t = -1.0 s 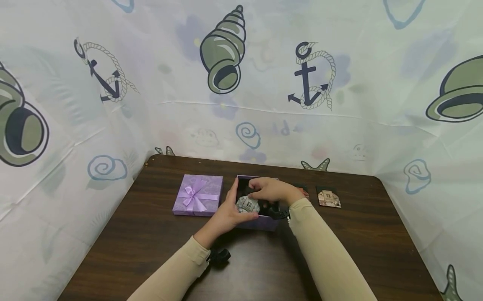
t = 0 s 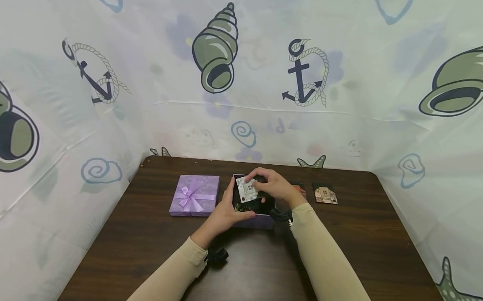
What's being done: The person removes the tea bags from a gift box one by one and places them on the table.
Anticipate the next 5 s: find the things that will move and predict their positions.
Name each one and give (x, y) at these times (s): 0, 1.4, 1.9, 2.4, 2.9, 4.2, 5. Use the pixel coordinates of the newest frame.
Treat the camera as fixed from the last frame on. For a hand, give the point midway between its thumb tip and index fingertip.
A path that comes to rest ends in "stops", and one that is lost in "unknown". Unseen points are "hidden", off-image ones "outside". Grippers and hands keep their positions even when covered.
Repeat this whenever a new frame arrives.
white and black tea bag: (247, 191) (306, 177) (340, 177) (352, 192) (352, 195) stops
right hand: (242, 182) (306, 178) (335, 177) (349, 189) (351, 193) (347, 194) (368, 193)

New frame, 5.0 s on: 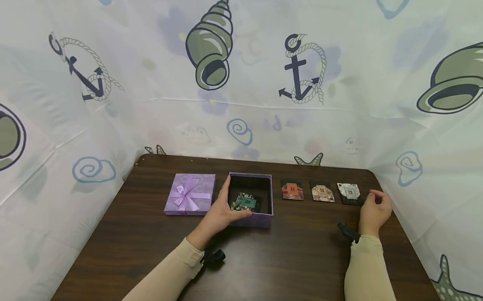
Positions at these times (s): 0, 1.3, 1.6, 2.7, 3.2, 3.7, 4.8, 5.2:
right hand: (365, 191) (287, 180) (258, 184) (232, 195) (235, 198) (235, 203) (236, 189) (235, 193)

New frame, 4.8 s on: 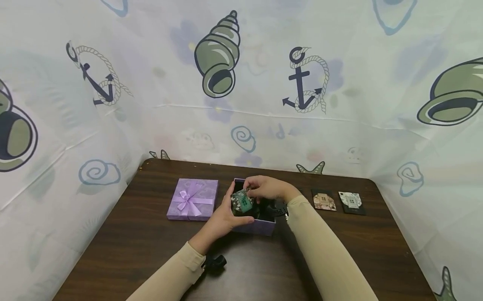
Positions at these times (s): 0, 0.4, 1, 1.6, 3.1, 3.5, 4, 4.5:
teal and black tea bag: (242, 203) (241, 204) (245, 185) (261, 183) (292, 216) (300, 223) (301, 224) (300, 227)
right hand: (239, 194) (239, 198) (243, 176) (255, 183) (288, 212) (298, 219) stops

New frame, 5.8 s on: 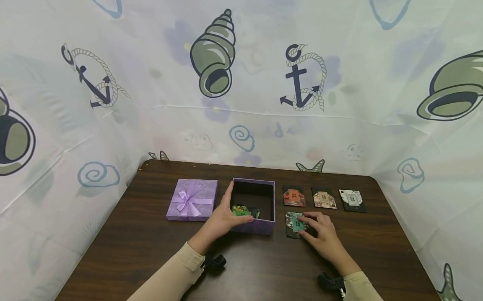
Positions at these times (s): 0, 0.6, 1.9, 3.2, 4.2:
right hand: (292, 225) (292, 225) (281, 201) (236, 192) (235, 204)

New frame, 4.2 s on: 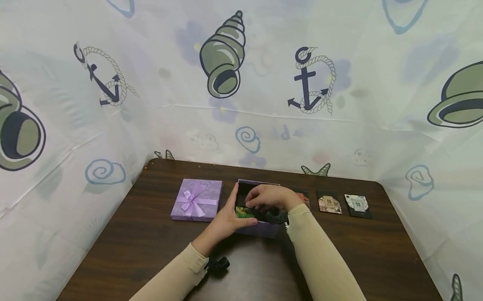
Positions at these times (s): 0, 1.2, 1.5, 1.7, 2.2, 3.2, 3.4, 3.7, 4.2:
green and black tea bag: (246, 212) (247, 206) (255, 202) (256, 201) (253, 195) (286, 198) (300, 202) (317, 212) (333, 227)
right hand: (240, 205) (244, 199) (250, 194) (248, 191) (246, 190) (282, 198) (295, 204) (311, 213) (329, 222)

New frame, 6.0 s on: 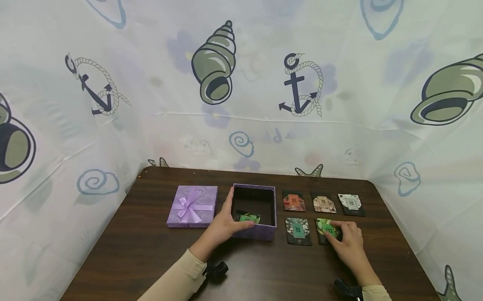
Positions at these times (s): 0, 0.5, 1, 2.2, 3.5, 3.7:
right hand: (321, 229) (320, 229) (324, 224) (320, 208) (261, 192) (252, 197)

